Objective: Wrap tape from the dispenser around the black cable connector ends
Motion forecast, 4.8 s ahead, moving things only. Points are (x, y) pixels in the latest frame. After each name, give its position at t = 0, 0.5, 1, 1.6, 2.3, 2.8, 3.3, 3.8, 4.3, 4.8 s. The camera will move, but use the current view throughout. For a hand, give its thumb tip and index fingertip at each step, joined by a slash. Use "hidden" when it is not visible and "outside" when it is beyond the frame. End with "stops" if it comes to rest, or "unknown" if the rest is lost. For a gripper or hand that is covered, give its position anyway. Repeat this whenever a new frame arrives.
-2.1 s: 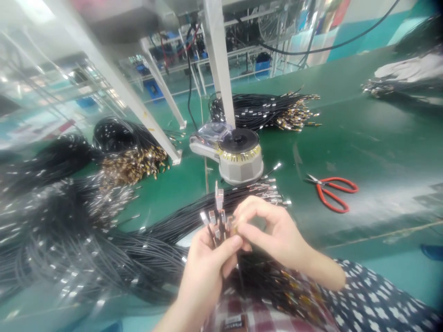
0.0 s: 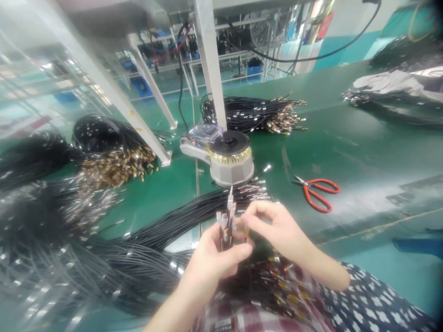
bunch of black cables with metal connectors: (227, 232) (230, 224) (189, 222) (198, 228) stops
piece of yellow tape: hidden hidden hidden hidden hidden hidden hidden (233, 212) (229, 222) (229, 222)
left hand: (252, 241)/(244, 231) (243, 226)/(244, 230) (222, 218)/(221, 223) (228, 225)/(223, 235) (229, 225)/(225, 235) (227, 227)/(224, 236) (227, 227)/(225, 238) (229, 227)/(224, 222) (231, 230)/(228, 223) (232, 232)/(229, 224)
right hand: (241, 217)/(250, 231) (242, 217)/(246, 228) (235, 224)/(244, 233) (250, 145)/(251, 153) (246, 150)/(248, 150) (248, 150)/(251, 144) (243, 154)/(249, 143) (236, 216)/(241, 222) (232, 229)/(239, 235) (233, 229)/(240, 233)

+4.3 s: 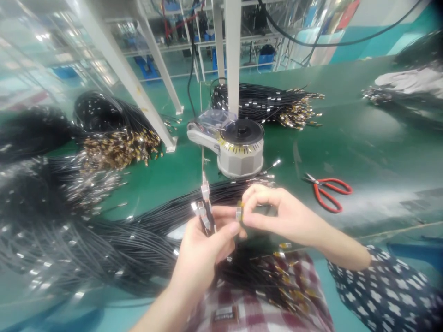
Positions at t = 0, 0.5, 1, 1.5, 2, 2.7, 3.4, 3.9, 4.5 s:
bunch of black cables with metal connectors: (207, 219) (207, 219) (211, 219) (199, 216) (198, 218) (206, 220) (210, 221) (217, 221) (210, 216)
piece of yellow tape: (240, 214) (240, 214) (238, 213) (230, 211) (234, 214) (232, 218) hidden hidden hidden
piece of yellow tape: hidden hidden hidden hidden hidden hidden (232, 206) (251, 179) (237, 195)
left hand: (242, 222)/(238, 215) (243, 224)/(239, 215) (241, 217)/(236, 214) (229, 212)/(227, 212) (229, 217)/(224, 216) (237, 223)/(233, 230) (240, 226)/(236, 234) (245, 228)/(241, 227) (235, 217)/(239, 219)
right hand: (243, 221)/(251, 228) (244, 221)/(252, 225) (241, 217)/(249, 229) (242, 203)/(237, 213) (238, 211)/(239, 224) (235, 218)/(240, 228) (234, 224)/(239, 225) (254, 189)/(251, 196) (240, 207)/(239, 215)

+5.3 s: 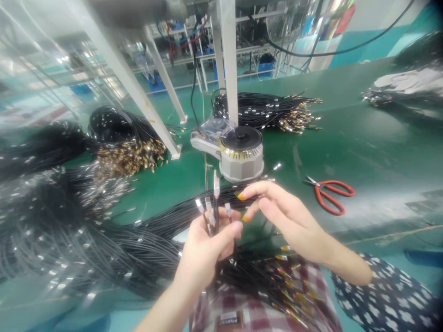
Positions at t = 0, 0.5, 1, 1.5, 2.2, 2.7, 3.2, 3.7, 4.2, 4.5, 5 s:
bunch of black cables with metal connectors: (213, 219) (212, 219) (215, 223) (217, 226) (216, 222) (215, 222) (218, 221) (219, 221) (226, 223) (231, 221) (190, 211)
piece of yellow tape: (246, 219) (243, 217) (240, 216) (238, 214) (236, 213) (234, 214) (236, 218) (236, 215) hidden hidden hidden
piece of yellow tape: (241, 196) (243, 197) (241, 202) (241, 203) (239, 205) (239, 202) hidden hidden hidden (248, 183) (254, 187)
left hand: (242, 222)/(235, 219) (240, 219)/(231, 223) (238, 220)/(232, 208) (241, 222)/(236, 213) (239, 217)/(236, 213) (239, 223)/(229, 224) (239, 223)/(236, 229) (242, 226)/(235, 233) (246, 229)/(245, 232) (244, 220)/(249, 224) (210, 208)/(214, 211)
right hand: (258, 201)/(244, 198) (249, 210)/(243, 209) (243, 218)/(246, 223) (241, 219)/(244, 224) (240, 217)/(244, 223) (240, 215)/(240, 221) (237, 218)/(242, 224) (236, 222)/(241, 222) (246, 212)/(242, 212) (249, 192)/(249, 197) (260, 201)/(261, 209)

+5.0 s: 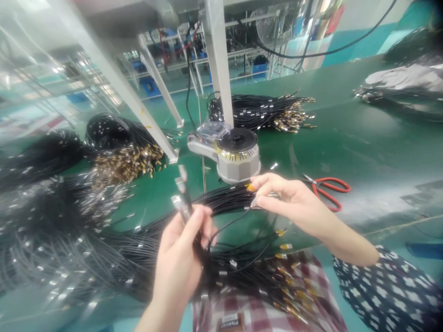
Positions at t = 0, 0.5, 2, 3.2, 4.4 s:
bunch of black cables with metal connectors: (188, 214) (227, 221) (230, 231) (218, 236) (217, 229)
piece of yellow tape: (251, 187) hidden (244, 202) (241, 225) (240, 221)
left hand: (208, 211)/(212, 213) (252, 223)/(254, 223) (261, 238)/(250, 228) (240, 231)/(234, 221) (235, 224)/(236, 227)
right hand: (257, 201)/(258, 209) (308, 186)/(309, 181) (248, 220)/(253, 235) (243, 229)/(249, 215) (246, 226)/(250, 212)

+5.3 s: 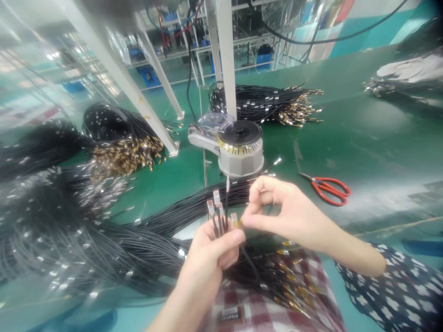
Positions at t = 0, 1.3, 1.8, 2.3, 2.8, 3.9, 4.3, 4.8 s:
bunch of black cables with metal connectors: (220, 222) (226, 226) (230, 223) (179, 221) (223, 222) stops
piece of yellow tape: hidden hidden hidden hidden hidden hidden (248, 141) (248, 184)
left hand: (246, 231)/(236, 235) (248, 229)/(245, 238) (248, 223)/(252, 226) (206, 207)/(214, 207) (245, 222)/(240, 224) stops
right hand: (245, 222)/(257, 207) (241, 225)/(255, 203) (257, 193)/(256, 190) (254, 207)/(246, 205) (246, 228)/(259, 219) (244, 146)/(245, 156) (242, 145)/(245, 149) (245, 193)/(249, 193)

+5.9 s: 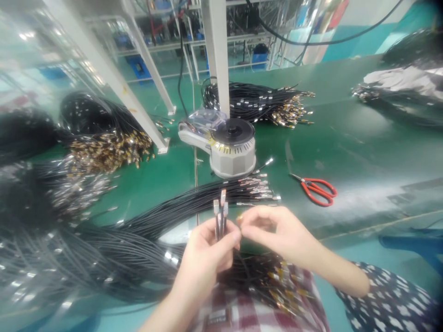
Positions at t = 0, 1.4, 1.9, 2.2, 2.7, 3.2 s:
bunch of black cables with metal connectors: (220, 224) (219, 233) (220, 233) (220, 234) (218, 225) (220, 227)
piece of yellow tape: (239, 220) (244, 211) (244, 213) (245, 213) (245, 212) hidden
left hand: (242, 230)/(235, 233) (243, 239)/(237, 224) (244, 240)/(236, 225) (244, 240)/(236, 225) (235, 225)/(236, 225) (239, 233)/(235, 239)
right hand: (243, 227)/(243, 232) (242, 231)/(248, 238) (242, 231)/(249, 239) (242, 230)/(249, 238) (243, 229)/(246, 238) (240, 226)/(243, 239)

